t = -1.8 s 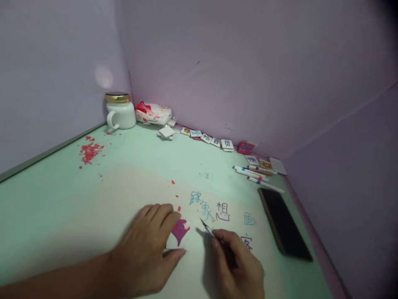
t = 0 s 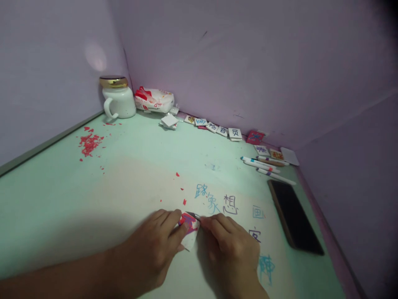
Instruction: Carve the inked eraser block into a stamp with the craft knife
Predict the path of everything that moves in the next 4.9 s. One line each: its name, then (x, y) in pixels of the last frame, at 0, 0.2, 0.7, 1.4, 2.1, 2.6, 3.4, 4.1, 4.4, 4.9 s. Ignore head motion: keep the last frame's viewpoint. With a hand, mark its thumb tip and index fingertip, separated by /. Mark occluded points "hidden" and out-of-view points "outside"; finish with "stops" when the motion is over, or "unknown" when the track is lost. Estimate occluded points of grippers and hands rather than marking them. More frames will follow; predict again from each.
silver craft knife: (200, 218) (208, 216) (204, 225) (201, 222) (216, 217) (214, 229) (212, 232) (207, 231) (203, 228) (201, 227)
left hand: (175, 239)/(193, 234) (175, 238)/(192, 233) (176, 237)/(192, 232) (176, 237)/(190, 235) (177, 237)/(190, 233) (190, 240)/(188, 224) (186, 236)/(189, 220) (185, 244)/(189, 220) (185, 244)/(190, 221) (183, 241)/(186, 222)
right hand: (214, 225)/(201, 224) (219, 225)/(207, 220) (215, 232)/(206, 229) (213, 228)/(202, 231) (222, 219)/(214, 220) (215, 227)/(209, 229) (214, 233)/(207, 229) (213, 235)/(205, 228) stops

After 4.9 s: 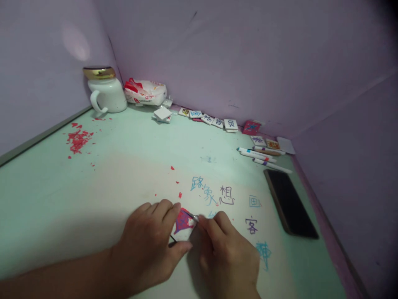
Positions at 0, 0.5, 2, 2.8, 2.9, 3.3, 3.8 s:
silver craft knife: (197, 218) (195, 218) (192, 220) (192, 220) (192, 220) (192, 218) (222, 223)
left hand: (179, 234)/(181, 214) (177, 230)/(180, 221) (175, 236)/(176, 230) (177, 238)/(180, 238) (176, 236)/(180, 239) (178, 238)/(179, 242) (184, 234)/(175, 236)
right hand: (208, 228)/(198, 220) (209, 228)/(197, 220) (203, 230)/(193, 222) (207, 227)/(194, 224) (208, 227)/(195, 223) (209, 227)/(195, 220) (213, 218)/(212, 218)

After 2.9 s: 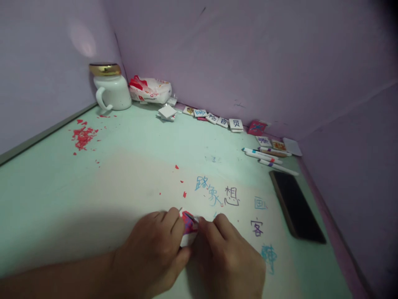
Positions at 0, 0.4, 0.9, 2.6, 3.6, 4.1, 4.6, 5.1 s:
white eraser block with red and purple ink: (188, 227) (188, 226) (188, 226) (229, 203) (194, 215) (174, 222) (180, 217) (177, 216)
silver craft knife: (197, 220) (197, 218) (228, 224) (241, 220) (207, 237) (188, 246) (206, 232) (212, 208)
left hand: (181, 236)/(185, 239) (183, 237)/(185, 242) (189, 234)/(179, 236) (146, 159)/(155, 148) (125, 142)/(125, 130) (146, 178)/(150, 160) (181, 233)/(171, 212) (161, 228)/(182, 204)
right hand: (213, 228)/(199, 223) (215, 228)/(200, 220) (218, 219)/(217, 218) (226, 213)/(240, 208) unknown

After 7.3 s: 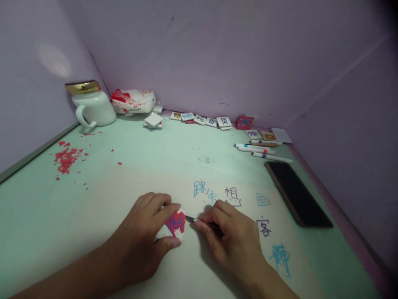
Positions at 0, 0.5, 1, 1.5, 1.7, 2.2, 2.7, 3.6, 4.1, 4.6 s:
silver craft knife: (202, 222) (202, 224) (202, 222) (202, 222) (202, 222) (212, 224) stops
right hand: (200, 219)/(202, 226) (200, 221)/(204, 229) (199, 220)/(200, 226) (198, 222)/(199, 226) (198, 222)/(197, 224) (260, 202)/(267, 240) (257, 203)/(262, 245) (248, 208)/(235, 225) (251, 206)/(232, 216) (250, 203)/(229, 207)

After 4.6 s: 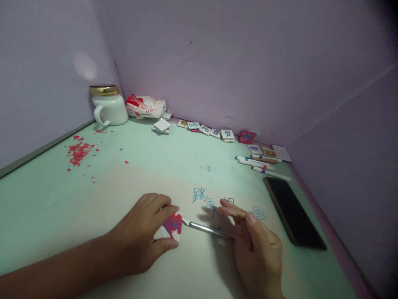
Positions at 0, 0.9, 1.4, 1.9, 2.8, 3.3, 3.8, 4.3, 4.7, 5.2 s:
silver craft knife: (208, 229) (208, 229) (208, 229) (203, 228) (201, 229) (202, 229) (200, 222) (198, 225) (199, 226) (199, 229)
right hand: (246, 213)/(226, 215) (286, 239)/(236, 202) (274, 232)/(230, 202) (201, 230)/(198, 225) (202, 227)/(206, 239) (207, 225)/(204, 233) (201, 221)/(198, 226) (200, 223)/(199, 230) (201, 224)/(202, 234) (202, 227)/(202, 236)

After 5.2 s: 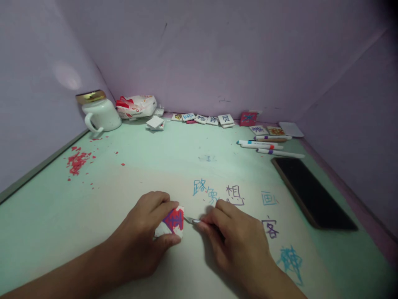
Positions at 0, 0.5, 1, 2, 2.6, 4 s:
white eraser block with red and purple ink: (172, 222) (172, 222) (172, 222) (172, 222) (171, 223) (179, 216)
left hand: (171, 227)/(179, 207) (173, 228)/(180, 207) (171, 228)/(178, 207) (173, 229)/(178, 206) (174, 229)/(178, 206) (168, 231)/(180, 197)
right hand: (203, 220)/(206, 230) (202, 215)/(204, 224) (204, 220)/(204, 229) (205, 225)/(205, 233) (207, 228)/(209, 237) (208, 222)/(207, 227)

